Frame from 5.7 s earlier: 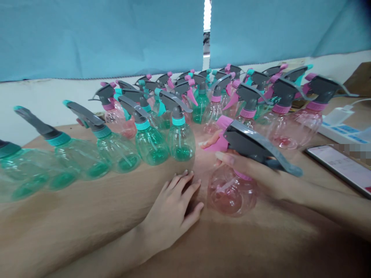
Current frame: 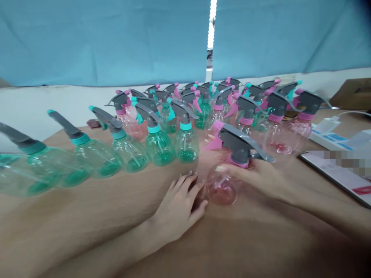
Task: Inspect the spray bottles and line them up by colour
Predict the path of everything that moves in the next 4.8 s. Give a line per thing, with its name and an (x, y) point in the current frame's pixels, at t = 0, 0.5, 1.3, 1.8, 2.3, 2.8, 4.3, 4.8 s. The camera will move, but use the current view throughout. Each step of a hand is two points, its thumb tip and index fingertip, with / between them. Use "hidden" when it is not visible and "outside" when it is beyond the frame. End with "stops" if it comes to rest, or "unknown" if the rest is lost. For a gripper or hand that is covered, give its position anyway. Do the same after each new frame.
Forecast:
pink spray bottle with grey head: (232, 168) (230, 163) (214, 135) (215, 131) stops
pink spray bottle with grey head: (245, 125) (245, 125) (245, 125) (245, 125) (246, 126) (254, 131) (238, 154) (237, 153)
right hand: (217, 167)/(228, 169) (224, 183)/(233, 165) (207, 141)/(219, 131) (233, 143)/(236, 137) (240, 136)/(249, 121) (244, 142)/(253, 132) (222, 138)/(225, 145) unknown

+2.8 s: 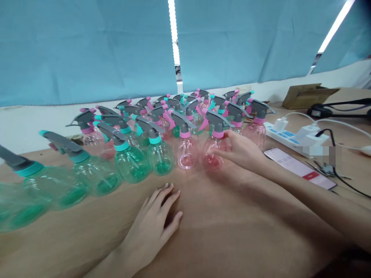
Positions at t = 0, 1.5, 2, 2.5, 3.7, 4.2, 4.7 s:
pink spray bottle with grey head: (217, 141) (189, 171) (186, 171) (184, 170) (190, 170) hidden hidden
right hand: (212, 151)/(220, 140) (184, 153)/(189, 159) unknown

